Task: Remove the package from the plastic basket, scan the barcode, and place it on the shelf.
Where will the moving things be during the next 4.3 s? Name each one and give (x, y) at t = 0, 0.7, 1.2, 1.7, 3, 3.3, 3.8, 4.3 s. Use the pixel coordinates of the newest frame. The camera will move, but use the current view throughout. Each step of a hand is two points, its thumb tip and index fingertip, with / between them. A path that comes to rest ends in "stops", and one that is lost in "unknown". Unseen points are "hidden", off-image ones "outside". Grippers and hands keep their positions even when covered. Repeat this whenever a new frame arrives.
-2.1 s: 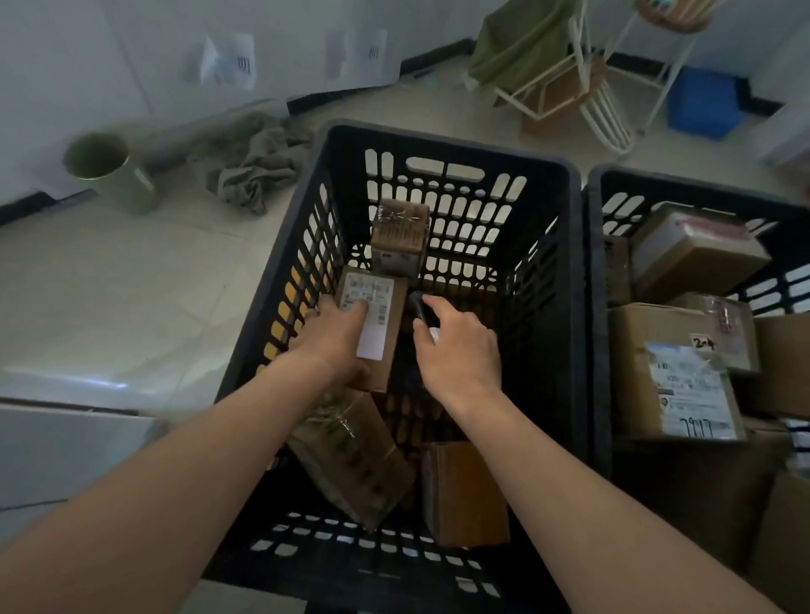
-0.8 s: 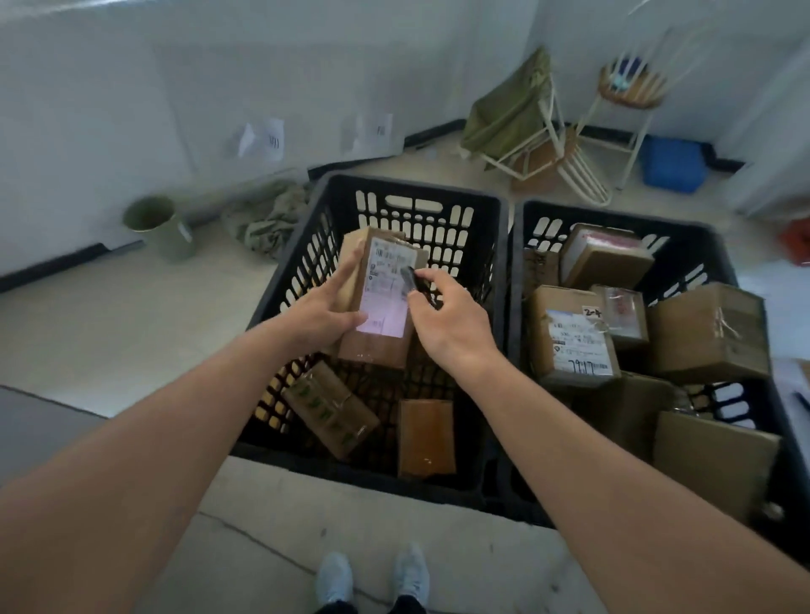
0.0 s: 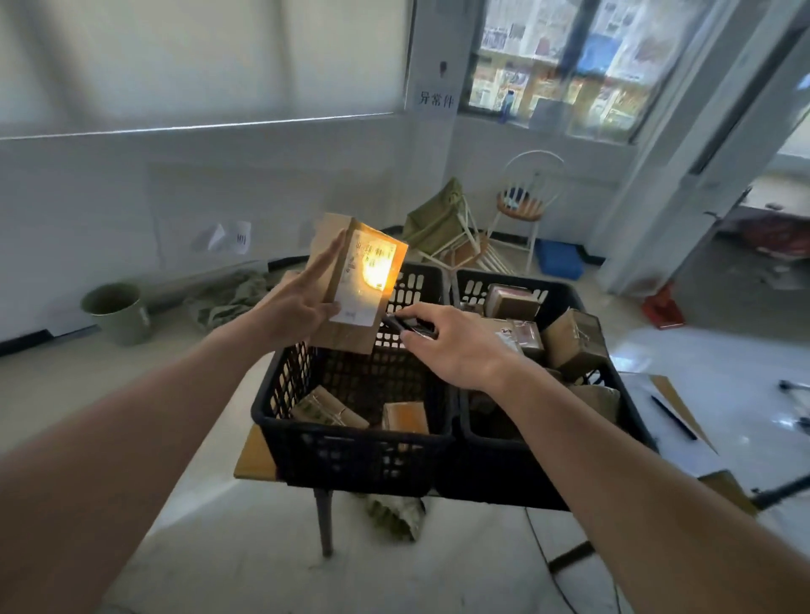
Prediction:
black handheld barcode scanner: (405, 325) (482, 342) (473, 269) (407, 172) hidden hidden hidden hidden
long brown box with white label: (357, 284) (408, 277) (396, 245) (344, 214) hidden hidden hidden hidden
left hand: (340, 308)/(349, 230) (384, 296)/(397, 208) (371, 270)/(357, 176) (313, 248)/(277, 139) unknown
right hand: (404, 326)/(395, 308) (487, 345)/(464, 320) (468, 273)/(462, 243) (406, 182)/(416, 147) unknown

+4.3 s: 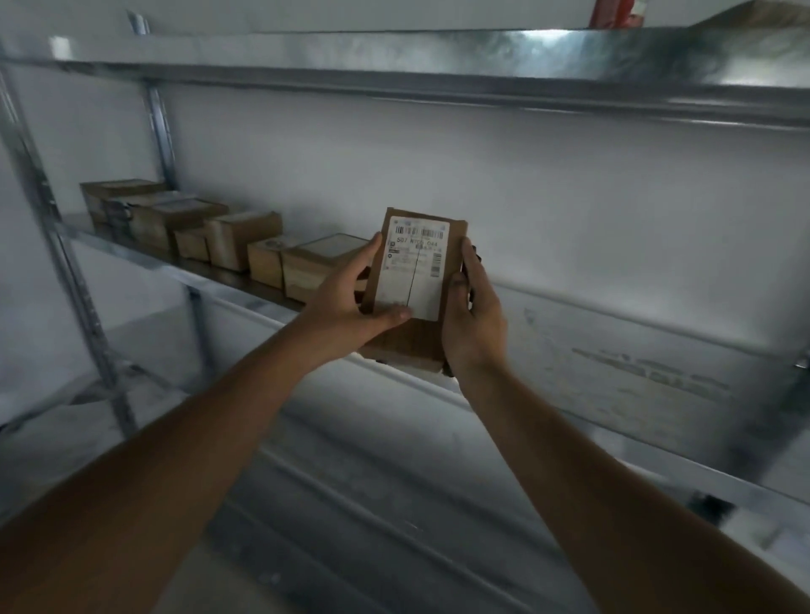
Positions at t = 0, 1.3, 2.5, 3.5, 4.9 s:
black handheld barcode scanner: (472, 260) (454, 268) outside hidden hidden
long brown box with white label: (415, 287) (388, 296) hidden hidden hidden
left hand: (407, 314)/(382, 233) (389, 273)/(394, 277) outside unknown
right hand: (465, 279)/(469, 245) (449, 261)/(464, 251) outside unknown

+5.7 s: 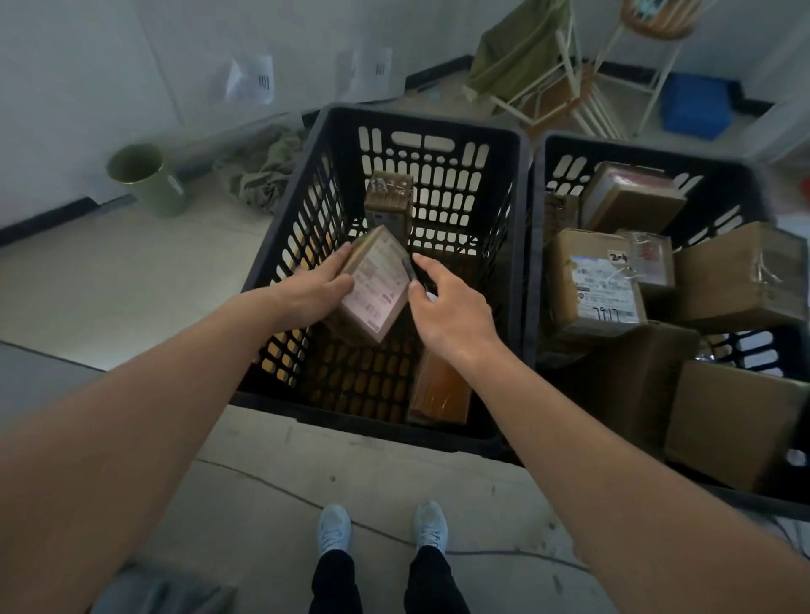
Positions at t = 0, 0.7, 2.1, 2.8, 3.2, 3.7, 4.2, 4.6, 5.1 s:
black handheld barcode scanner: (421, 276) (426, 281) outside hidden hidden hidden hidden hidden hidden
taped brown box with green print: (371, 285) (370, 207) (239, 3) hidden hidden hidden hidden hidden hidden
left hand: (352, 277)/(347, 239) (351, 239)/(354, 163) (159, 80)/outside unknown
right hand: (414, 274)/(420, 247) (415, 287)/(400, 255) outside unknown

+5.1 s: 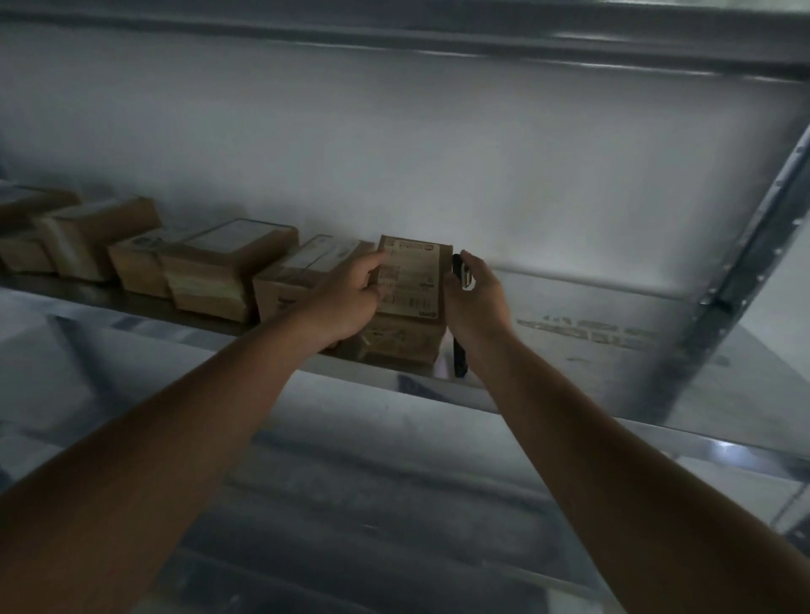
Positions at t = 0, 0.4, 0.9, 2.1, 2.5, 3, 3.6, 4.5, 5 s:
black handheld barcode scanner: (461, 276) (457, 277) (530, 292) hidden hidden hidden hidden hidden hidden
taped brown box with green print: (408, 299) (405, 314) (417, 315) hidden hidden hidden hidden hidden hidden
left hand: (381, 285)/(392, 251) (380, 289)/(397, 286) (414, 277)/(428, 265) unknown
right hand: (452, 269)/(458, 250) (450, 276)/(453, 258) (520, 290)/(535, 262) unknown

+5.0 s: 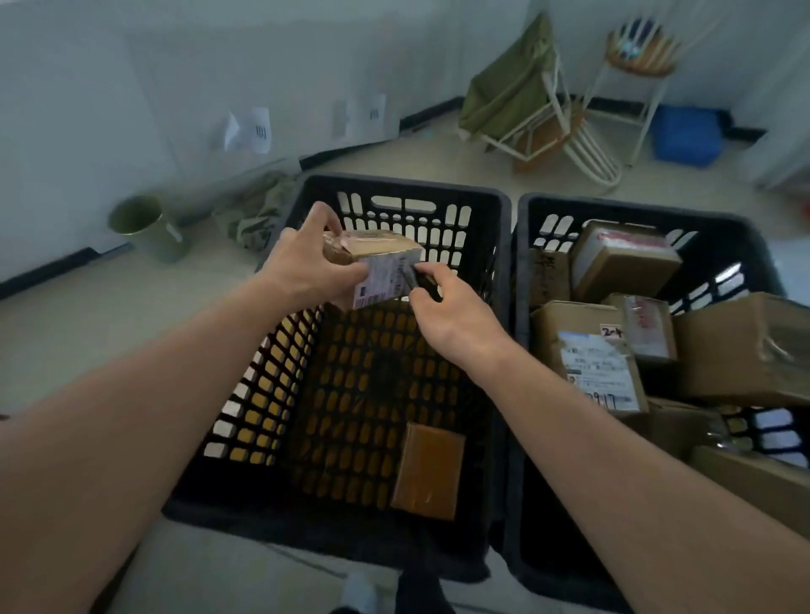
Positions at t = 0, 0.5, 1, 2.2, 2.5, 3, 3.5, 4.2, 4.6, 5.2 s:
black handheld barcode scanner: (425, 281) (377, 368) (367, 442) (390, 511) (386, 467) outside hidden hidden hidden hidden
small narrow printed carton: (373, 267) (323, 263) (292, 213) (273, 108) (242, 86) (147, 16) outside hidden hidden hidden
left hand: (365, 269)/(343, 236) (274, 291)/(260, 234) (197, 263)/(163, 155) (128, 164)/outside (97, 143)/outside outside unknown
right hand: (412, 281)/(413, 258) (359, 381)/(362, 324) (366, 480)/(342, 388) (377, 590)/(311, 418) (369, 527)/(302, 375) unknown

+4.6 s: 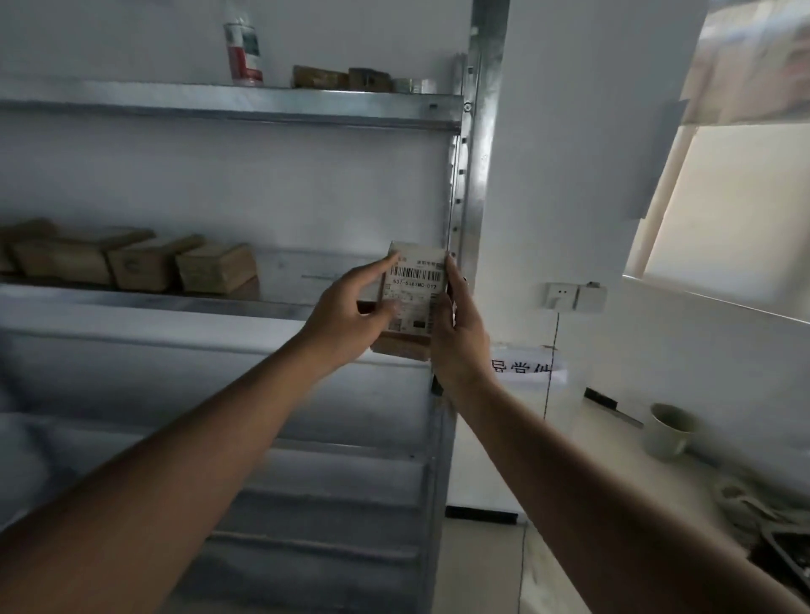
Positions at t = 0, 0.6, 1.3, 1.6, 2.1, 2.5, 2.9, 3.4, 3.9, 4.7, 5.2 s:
black handheld barcode scanner: (448, 294) (314, 253) (304, 275) (304, 285) (303, 243) (347, 270) (461, 359) (737, 581) outside outside outside
small narrow printed carton: (410, 299) (299, 271) (286, 277) (289, 288) (289, 286) (284, 278) (284, 278) hidden hidden hidden hidden
left hand: (398, 302)/(398, 252) (274, 258)/(271, 228) (255, 248)/(266, 240) (253, 253)/(263, 258) (263, 242)/(275, 230) (314, 268)/(325, 258) (419, 350)/(439, 325) (662, 518)/(682, 478) outside outside outside
right hand: (440, 295)/(448, 255) (307, 249)/(310, 225) (289, 253)/(286, 244) (288, 252)/(292, 242) (295, 242)/(307, 227) (337, 271)/(352, 254) (448, 363)/(473, 335) (718, 580)/(767, 547) outside outside outside

